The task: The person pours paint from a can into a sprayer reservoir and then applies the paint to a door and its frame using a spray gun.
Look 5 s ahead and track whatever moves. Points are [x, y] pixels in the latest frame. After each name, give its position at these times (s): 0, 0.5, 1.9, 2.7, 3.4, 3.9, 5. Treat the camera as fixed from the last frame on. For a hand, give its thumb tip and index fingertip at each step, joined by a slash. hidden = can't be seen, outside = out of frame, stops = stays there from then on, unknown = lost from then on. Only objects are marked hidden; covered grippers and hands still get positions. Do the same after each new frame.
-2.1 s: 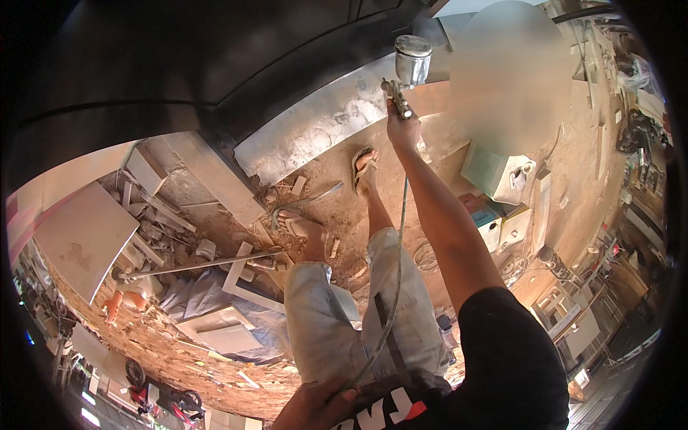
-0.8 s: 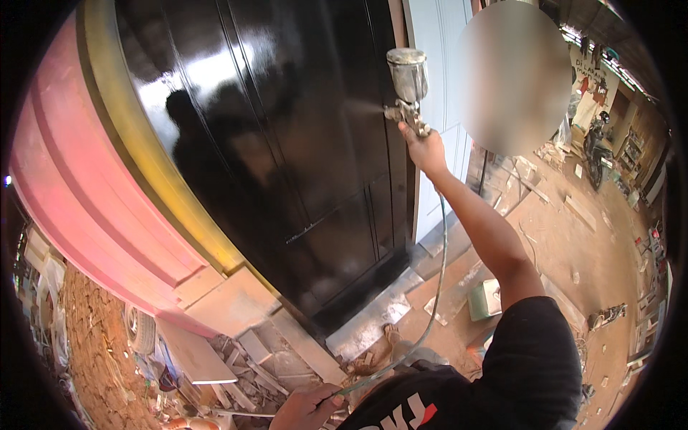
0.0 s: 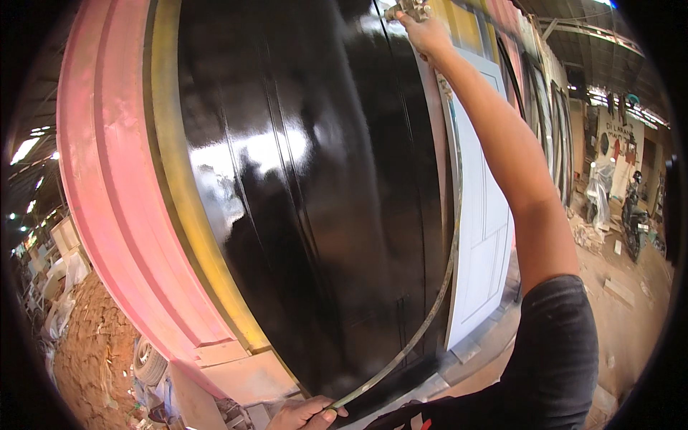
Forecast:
metal spray gun with paint cup: [412, 9] hidden [444, 251] [436, 360] [427, 389] [426, 366] [434, 119]
thin green air hose: [441, 296] [426, 190] outside outside outside outside [448, 402]
left hand: [337, 412]/[344, 411] [354, 352]/[361, 356] outside outside outside outside outside
right hand: [395, 14]/[413, 35] outside [434, 277]/[445, 278] [429, 377]/[434, 378] [422, 400]/[428, 403] [419, 381]/[424, 383] [428, 150]/[437, 153]

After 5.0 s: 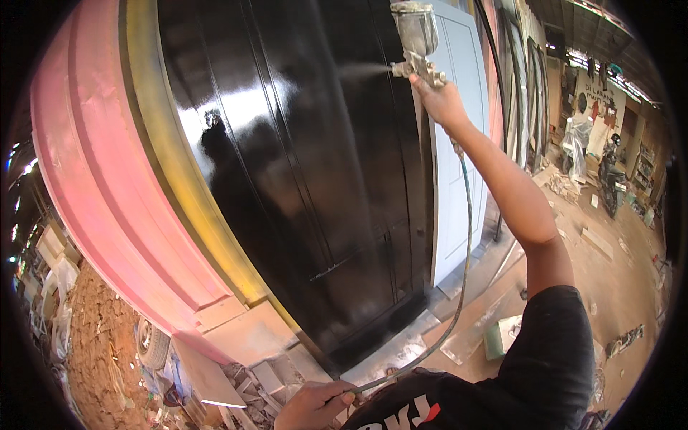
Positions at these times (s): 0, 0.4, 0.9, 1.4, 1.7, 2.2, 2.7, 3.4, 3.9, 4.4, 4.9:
metal spray gun with paint cup: [417, 54] outside outside outside outside [421, 99] [428, 229] [421, 307] [416, 330] [416, 307] [418, 233]
thin green air hose: [459, 306] [445, 226] [412, 138] [396, 125] [437, 209] [463, 354] [439, 379] [418, 376] [417, 383] [419, 376] [432, 383]
left hand: [355, 393]/[360, 396] [353, 348]/[356, 348] [355, 287]/[362, 294] [342, 290]/[351, 298] [332, 353]/[338, 355] [344, 428]/[353, 425] [367, 427]/[371, 429] [389, 405]/[385, 412] [396, 409]/[398, 414] [392, 410]/[393, 415] outside/[367, 429]
right hand: [413, 79]/[420, 84] outside/[396, 3] outside outside outside [413, 121]/[428, 138] [423, 253]/[430, 253] [417, 323]/[421, 325] [412, 342]/[418, 344] [410, 322]/[415, 324] [411, 257]/[420, 261]

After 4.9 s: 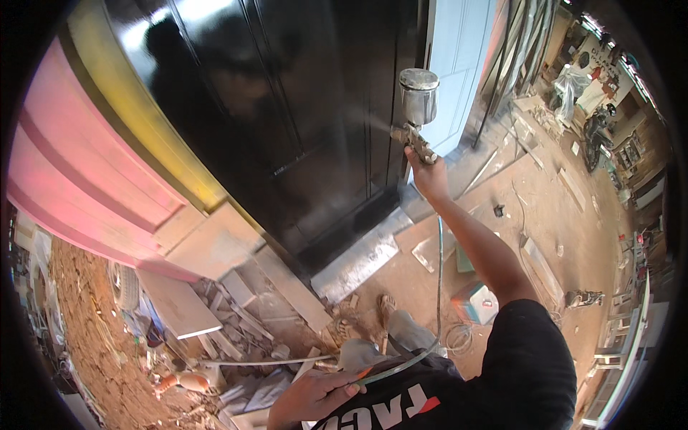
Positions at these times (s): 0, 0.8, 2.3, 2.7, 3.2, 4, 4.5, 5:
metal spray gun with paint cup: [416, 121] hidden hidden outside [429, 135] [396, 223] [386, 237] [396, 198]
thin green air hose: [439, 322] [494, 229] [511, 155] [503, 328] [457, 344] [407, 312] [399, 313] [402, 320]
left hand: [357, 388]/[364, 380] [326, 374]/[331, 367] [314, 364]/[318, 355] [353, 423]/[360, 410] [380, 409]/[379, 402] [386, 357]/[382, 363] [382, 350]/[383, 356] [358, 376]/[357, 378]

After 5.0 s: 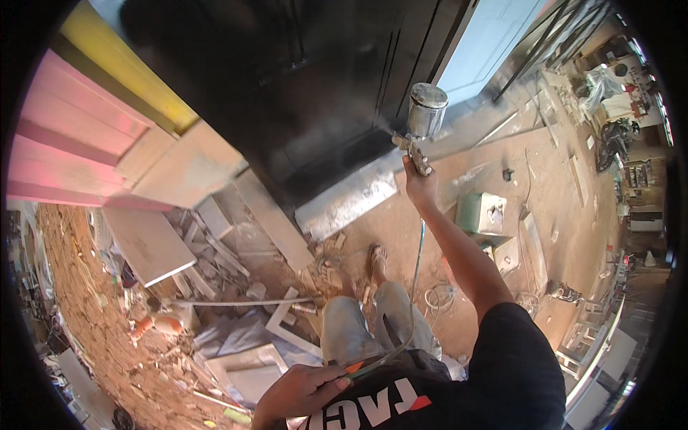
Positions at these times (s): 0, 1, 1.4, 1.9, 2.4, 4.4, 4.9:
metal spray gun with paint cup: [419, 133] hidden hidden hidden hidden [409, 156] [397, 164]
thin green air hose: [413, 312] [561, 340] hidden hidden hidden [427, 254] [386, 272]
left hand: [348, 383]/[345, 379] outside/[299, 429] outside unknown

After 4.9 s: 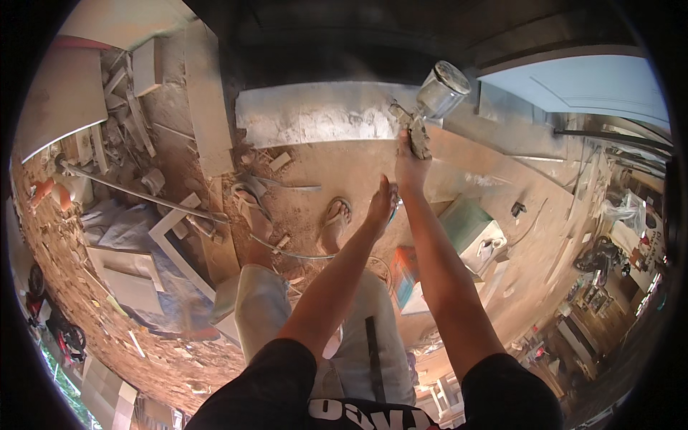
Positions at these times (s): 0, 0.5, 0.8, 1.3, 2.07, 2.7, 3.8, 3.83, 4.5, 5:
metal spray gun with paint cup: [426, 110] [645, 100] hidden hidden hidden hidden hidden hidden [487, 98] [412, 117]
thin green air hose: [312, 256] [352, 248] [381, 322] hidden hidden hidden [425, 394] [426, 391] [429, 222] [312, 265]
left hand: [388, 182]/[398, 199] [241, 289]/[240, 284] [196, 357]/[190, 350] unknown
right hand: [401, 132]/[400, 139] [618, 119]/[592, 147] unknown

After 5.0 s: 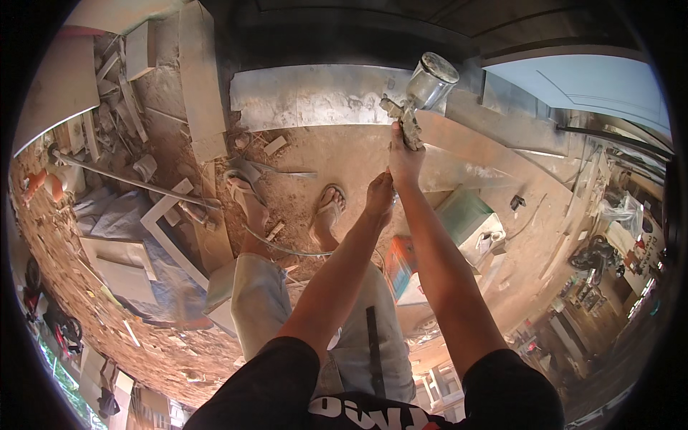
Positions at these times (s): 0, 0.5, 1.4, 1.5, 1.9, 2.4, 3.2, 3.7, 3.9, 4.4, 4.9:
metal spray gun with paint cup: [416, 102] [533, 57] hidden hidden hidden hidden hidden hidden hidden hidden [409, 61]
thin green air hose: [306, 254] [384, 221] hidden hidden hidden hidden hidden hidden hidden [454, 299] [358, 218]
left hand: [388, 166]/[403, 175] [336, 253]/[325, 248] unknown
right hand: [394, 124]/[395, 131] [482, 84]/[472, 101] unknown

